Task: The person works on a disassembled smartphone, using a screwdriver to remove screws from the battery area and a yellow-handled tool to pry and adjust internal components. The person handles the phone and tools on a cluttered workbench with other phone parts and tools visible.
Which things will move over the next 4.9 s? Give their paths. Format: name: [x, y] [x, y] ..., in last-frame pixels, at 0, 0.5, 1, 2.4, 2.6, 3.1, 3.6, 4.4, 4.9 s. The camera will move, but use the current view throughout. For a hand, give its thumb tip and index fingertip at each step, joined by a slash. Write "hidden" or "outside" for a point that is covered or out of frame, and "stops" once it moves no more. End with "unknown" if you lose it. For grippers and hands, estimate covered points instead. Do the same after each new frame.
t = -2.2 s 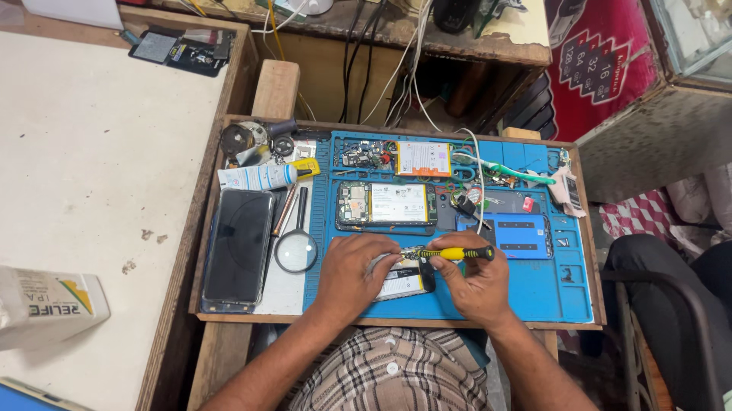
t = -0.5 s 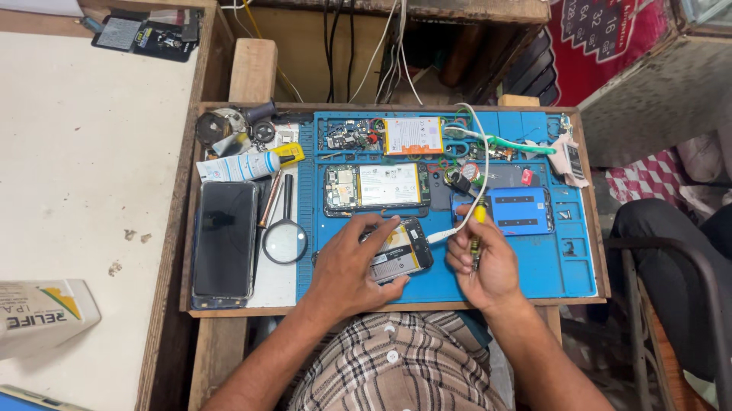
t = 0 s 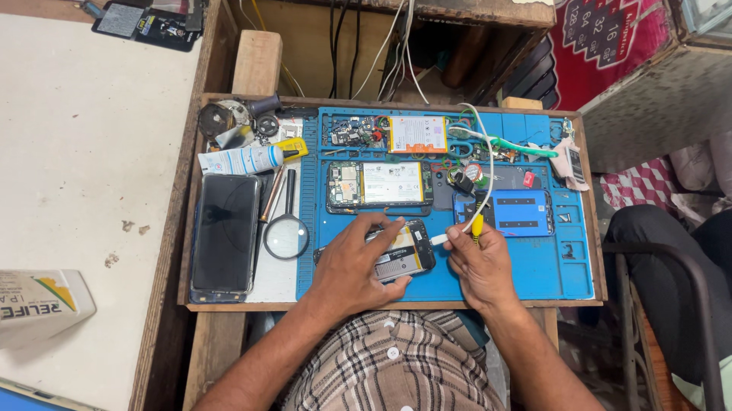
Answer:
yellow and black screwdriver: [477, 228] [476, 231] [504, 236] [478, 236] [465, 240] [460, 229] [460, 226] [463, 226] [468, 228]
left hand: [403, 282]/[399, 223] [403, 285]/[403, 226] [401, 286]/[406, 233] [398, 293]/[399, 248] [398, 293]/[400, 251] [399, 292]/[399, 252] [399, 293]/[400, 254] [408, 284]/[406, 250] [420, 269]/[418, 260]
right hand: [456, 232]/[455, 234] [454, 234]/[453, 237] [508, 230]/[490, 228] [465, 239]/[486, 224] [454, 245]/[500, 221] [450, 237]/[493, 205] [450, 232]/[490, 200] [454, 231]/[498, 200] [457, 232]/[504, 202]

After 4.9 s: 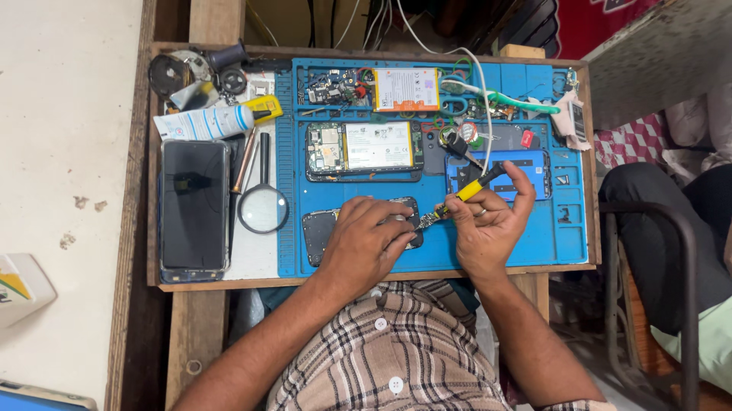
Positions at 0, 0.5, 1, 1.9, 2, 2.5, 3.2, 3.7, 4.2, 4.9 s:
yellow and black screwdriver: [464, 194] [464, 215] [456, 224] [453, 231] [453, 230] [477, 216] [452, 226] [430, 229] [430, 232] [431, 225]
left hand: [410, 241]/[408, 231] [412, 236]/[410, 228] [412, 236]/[412, 227] [411, 241]/[415, 233] [413, 242]/[417, 229] [387, 267]/[385, 214] [385, 265]/[379, 217] [383, 269]/[377, 210] [331, 258]/[318, 215] [329, 253]/[326, 224]
right hand: [452, 199]/[505, 165] [445, 218]/[509, 200] [437, 227]/[495, 220] [435, 239]/[489, 231] [435, 236]/[492, 227] [463, 219]/[520, 209] [436, 236]/[480, 224] [421, 245]/[452, 218] [426, 247]/[459, 220] [424, 245]/[461, 214]

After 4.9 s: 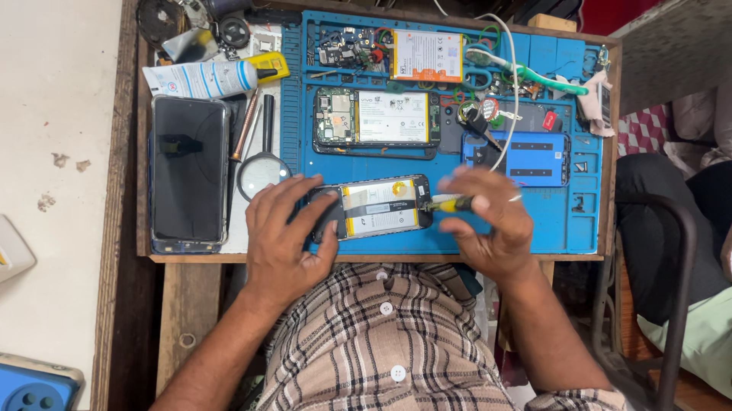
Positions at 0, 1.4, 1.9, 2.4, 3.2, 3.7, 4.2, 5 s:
yellow and black screwdriver: [447, 204] [461, 201] [623, 173] [586, 158] [560, 183] [545, 178] [550, 188] [496, 193]
opened black smartphone with exposed battery: [371, 208] [374, 208] [379, 203] [379, 202] [388, 201] [381, 201] stops
left hand: [331, 225]/[330, 194] [340, 227]/[336, 188] [350, 225]/[338, 184] [354, 225]/[341, 185] [420, 233]/[419, 200] [482, 218]/[479, 203] [475, 213]/[473, 206] [417, 236]/[428, 191]
right hand: [436, 224]/[484, 196] [440, 223]/[495, 189] [614, 166]/[676, 178] [574, 159]/[638, 160] [576, 174]/[625, 165] [556, 169]/[601, 155] [553, 188]/[618, 176] [480, 204]/[541, 199]

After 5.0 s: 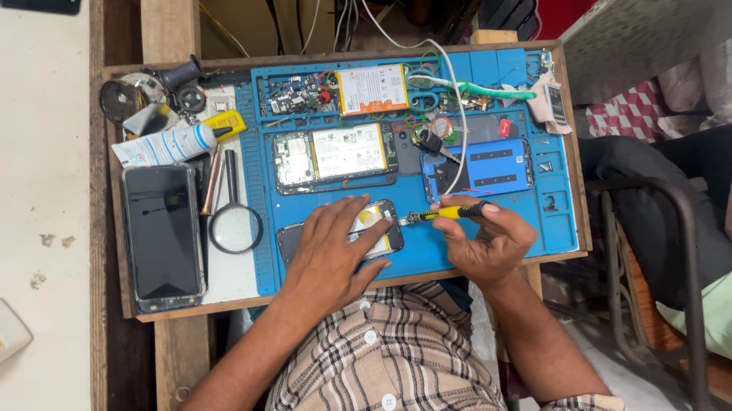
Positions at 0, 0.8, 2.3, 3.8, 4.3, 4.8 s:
yellow and black screwdriver: [447, 212] [431, 219] [419, 224] hidden outside outside
left hand: [386, 264]/[388, 220] [383, 257]/[387, 226] [381, 265]/[387, 234] [372, 200]/[367, 188] unknown
right hand: [437, 225]/[487, 212] [422, 234]/[465, 218] [405, 241]/[434, 223] [435, 186]/[459, 176] outside outside

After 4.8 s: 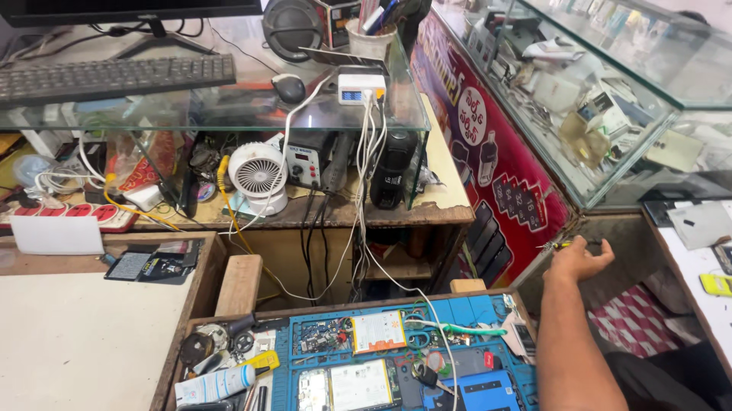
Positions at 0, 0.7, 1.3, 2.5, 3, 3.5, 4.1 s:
yellow and black screwdriver: [566, 244] [559, 236] [541, 238] [575, 222] outside outside outside
right hand: [579, 232]/[607, 235] [573, 219]/[601, 223] [549, 227]/[578, 225] [574, 208]/[616, 205] outside outside outside/[564, 406]

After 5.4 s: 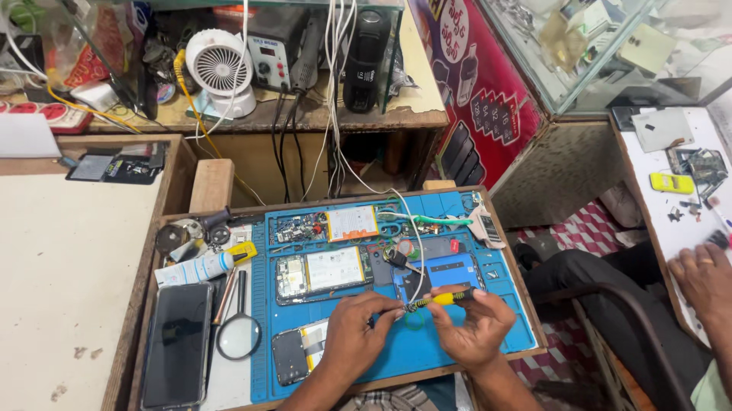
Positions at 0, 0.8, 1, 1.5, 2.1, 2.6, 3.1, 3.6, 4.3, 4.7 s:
yellow and black screwdriver: [441, 299] [448, 301] [419, 299] [398, 295] [373, 306] [375, 294] [377, 292] [376, 289] [380, 287] [395, 280]
opened black smartphone with exposed battery: [321, 347] [335, 355] [339, 344] [338, 346] [336, 353] [336, 345] [337, 340] stops
left hand: [400, 314]/[398, 309] [379, 361]/[368, 315] [374, 365]/[364, 322] [370, 364]/[370, 329] [372, 367]/[372, 329] [374, 361]/[374, 326] [373, 363]/[376, 329] [371, 358]/[373, 325] stops
right hand: [431, 307]/[474, 293] [433, 311]/[476, 287] [408, 304]/[440, 288] [390, 302]/[415, 281] [373, 319]/[381, 292] [374, 306]/[384, 282] [375, 311]/[388, 283] [373, 309]/[386, 275] [374, 300]/[385, 275] [394, 285]/[414, 263]

